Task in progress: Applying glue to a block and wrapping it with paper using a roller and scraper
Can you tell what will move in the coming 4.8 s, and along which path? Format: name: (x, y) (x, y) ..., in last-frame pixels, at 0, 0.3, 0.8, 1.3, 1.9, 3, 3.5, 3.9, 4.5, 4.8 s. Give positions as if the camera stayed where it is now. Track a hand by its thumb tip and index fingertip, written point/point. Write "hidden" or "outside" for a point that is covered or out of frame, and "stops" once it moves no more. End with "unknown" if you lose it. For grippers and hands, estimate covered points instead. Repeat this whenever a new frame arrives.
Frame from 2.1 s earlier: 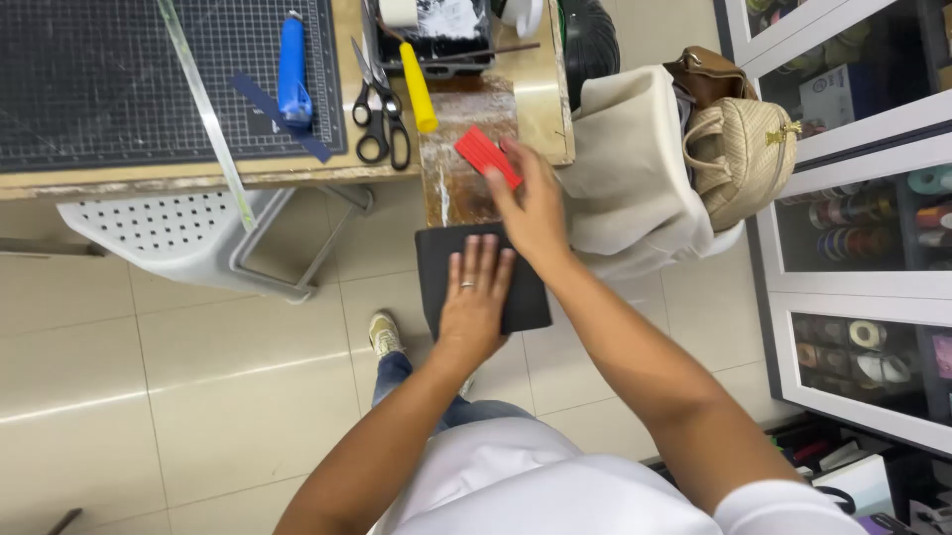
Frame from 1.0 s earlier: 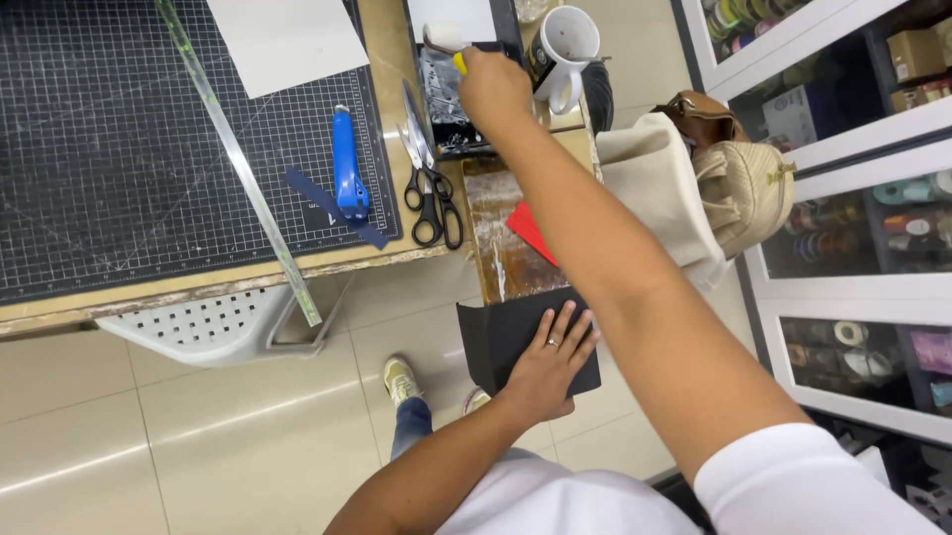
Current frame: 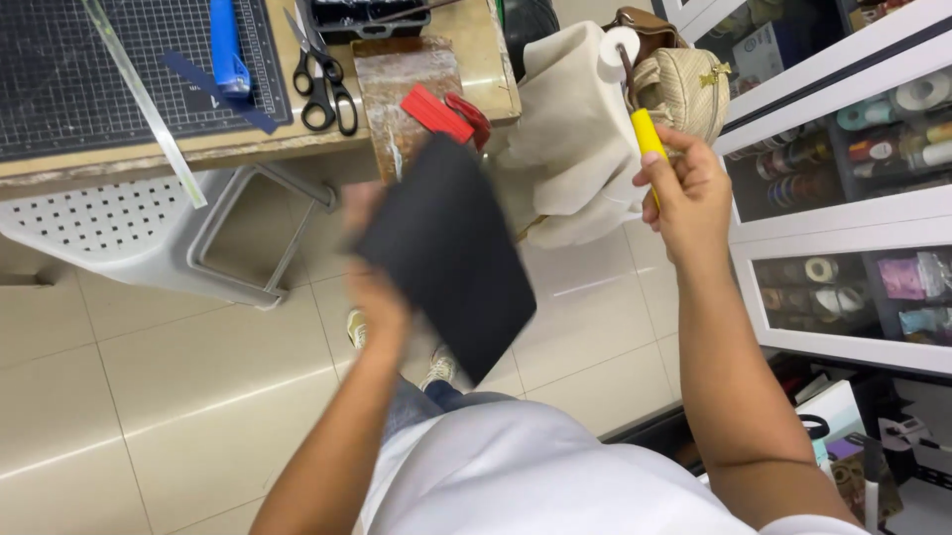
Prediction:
glue roller with yellow handle: (643, 122) (565, 218) (482, 247) (495, 282) (498, 267) (451, 247) (430, 273) (417, 293) (401, 250) (406, 276)
black paper sheet: (446, 256) (305, 258) (389, 247) (373, 244) (384, 248) (375, 254) stops
left hand: (386, 265)/(371, 239) (367, 289)/(372, 280) (447, 285)/(429, 290) (438, 284)/(401, 250) (446, 294)/(417, 264) (441, 286)/(406, 252) (436, 284)/(405, 248) (435, 288)/(408, 256) stops
right hand: (652, 154)/(656, 129) (580, 252)/(579, 218) (494, 279)/(491, 254) (509, 320)/(508, 293) (512, 303)/(511, 277) (466, 281)/(465, 253) (450, 309)/(448, 281) (439, 331)/(438, 302) (423, 286)/(424, 256) (427, 310)/(431, 284)

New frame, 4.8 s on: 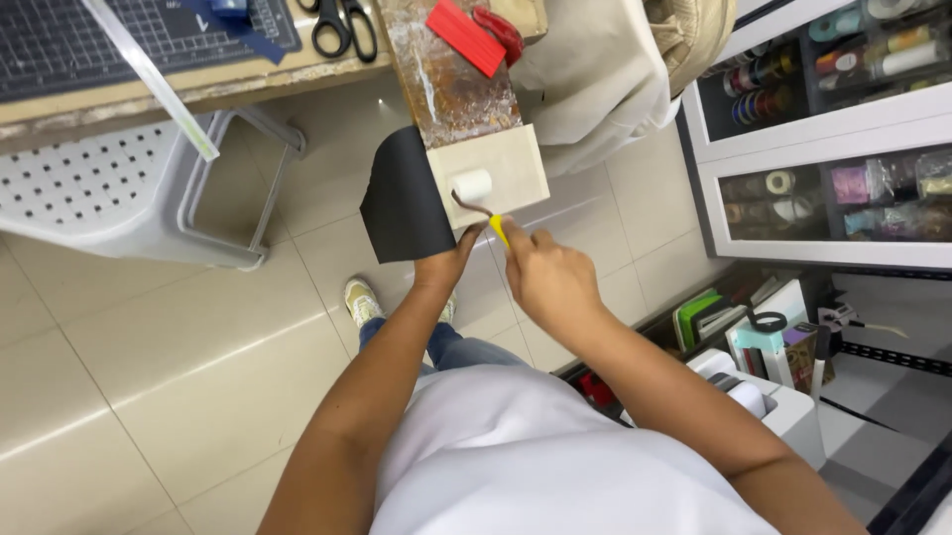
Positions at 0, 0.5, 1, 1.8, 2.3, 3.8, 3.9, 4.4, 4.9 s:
glue roller with yellow handle: (495, 223) (503, 242) (571, 200) (589, 182) (529, 161) (589, 127) (585, 120) (529, 135) (533, 134)
black paper sheet: (405, 198) (409, 195) (412, 194) (424, 192) (418, 189) hidden hidden hidden hidden
right hand: (511, 256)/(508, 228) (520, 278)/(515, 249) (598, 208)/(586, 199) (619, 189)/(600, 180) (555, 167)/(538, 159) (619, 126)/(605, 116) (614, 122)/(602, 111) (557, 135)/(541, 128) (561, 138)/(554, 130)

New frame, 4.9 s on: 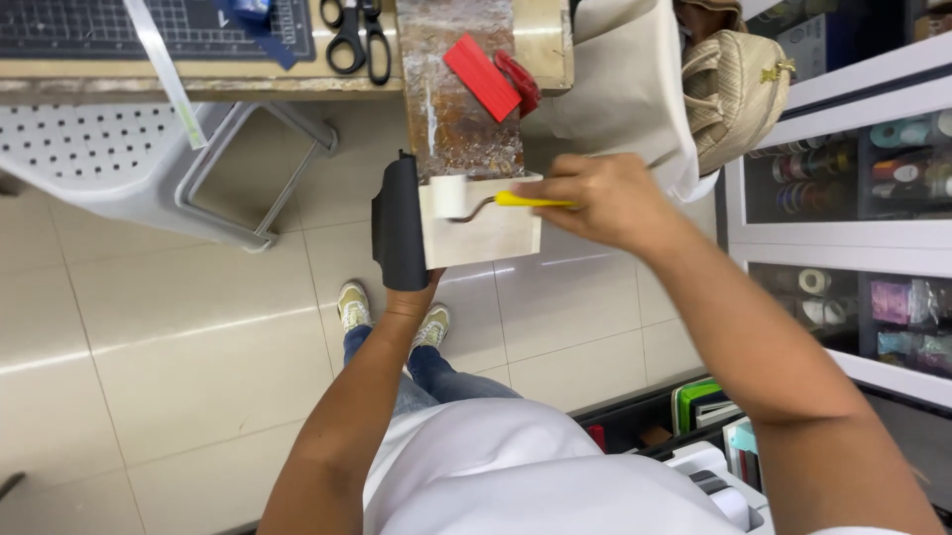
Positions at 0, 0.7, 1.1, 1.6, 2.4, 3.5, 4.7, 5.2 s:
glue roller with yellow handle: (506, 198) (571, 190) (529, 208) (589, 219) (555, 308) (460, 240) outside outside
black paper sheet: hidden hidden hidden hidden hidden (397, 222) (376, 229) (379, 229)
right hand: (534, 207)/(529, 197) (605, 202)/(594, 187) (565, 221)/(549, 207) (624, 236)/(609, 221) (564, 345)/(569, 320) (446, 276)/(456, 243) outside outside

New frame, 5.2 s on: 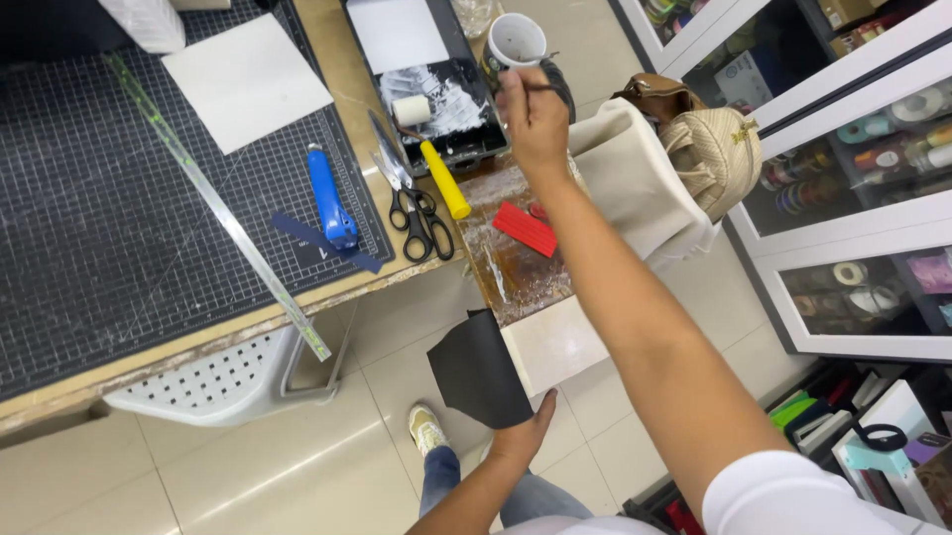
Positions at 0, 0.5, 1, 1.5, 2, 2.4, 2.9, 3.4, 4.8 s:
thin dark paintbrush: (533, 88) (518, 88) (514, 91) (530, 126) (587, 383) (575, 403) (565, 385) (571, 382) (595, 435)
right hand: (510, 78)/(500, 83) (496, 83)/(499, 98) (493, 88)/(500, 104) (511, 121)/(510, 135) (583, 375)/(570, 383) (563, 393)/(560, 401) (554, 378)/(549, 387) (557, 371)/(552, 381) (581, 427)/(577, 436)

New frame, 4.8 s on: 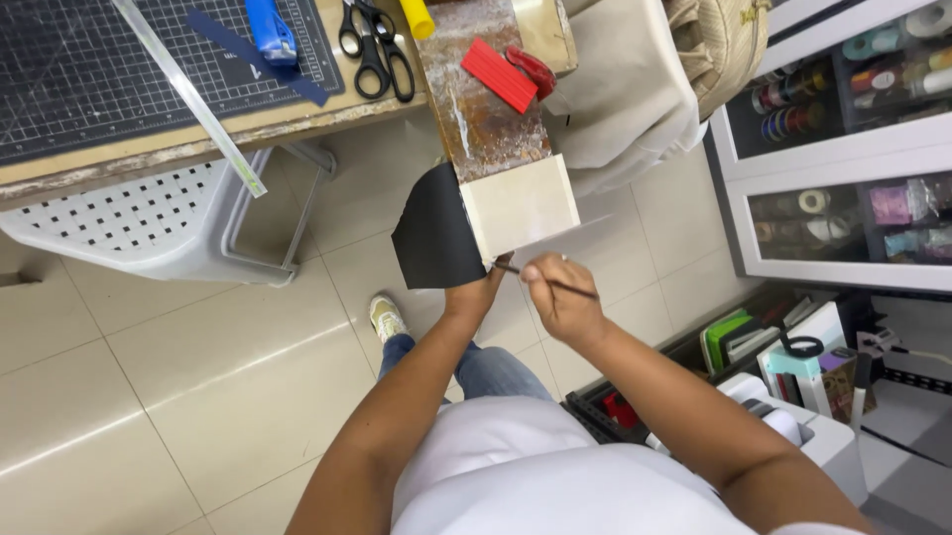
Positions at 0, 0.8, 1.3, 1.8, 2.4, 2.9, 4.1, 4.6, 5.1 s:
thin dark paintbrush: (543, 279) (548, 286) (537, 276) (533, 255) (548, 252) (527, 230) (571, 190) outside outside
right hand: (529, 269)/(525, 281) (527, 276)/(529, 285) (522, 273)/(524, 286) (520, 250)/(517, 260) (534, 238)/(528, 251) (516, 217)/(514, 235) (560, 172)/(542, 184) outside outside

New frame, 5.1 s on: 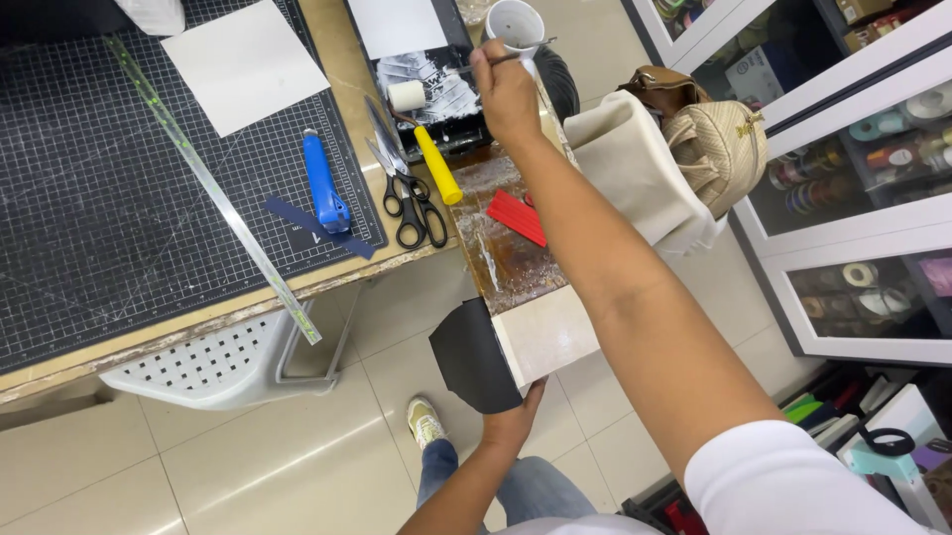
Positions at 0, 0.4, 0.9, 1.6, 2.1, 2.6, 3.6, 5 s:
black paper sheet: (474, 357) (492, 360) (482, 347) (491, 350) stops
thin dark paintbrush: (510, 55) (625, 182) (670, 341) (676, 326) (676, 319) (706, 355) (694, 376) (717, 316)
left hand: (545, 384)/(526, 358) (557, 374)/(518, 348) (547, 371)/(505, 349) (557, 376)/(512, 353) stops
right hand: (476, 56)/(479, 73) (634, 159)/(613, 175) (663, 334)/(654, 335) (668, 319)/(658, 326) (673, 309)/(659, 316) (689, 342)/(679, 352) (678, 359)/(669, 366) (711, 301)/(697, 315)

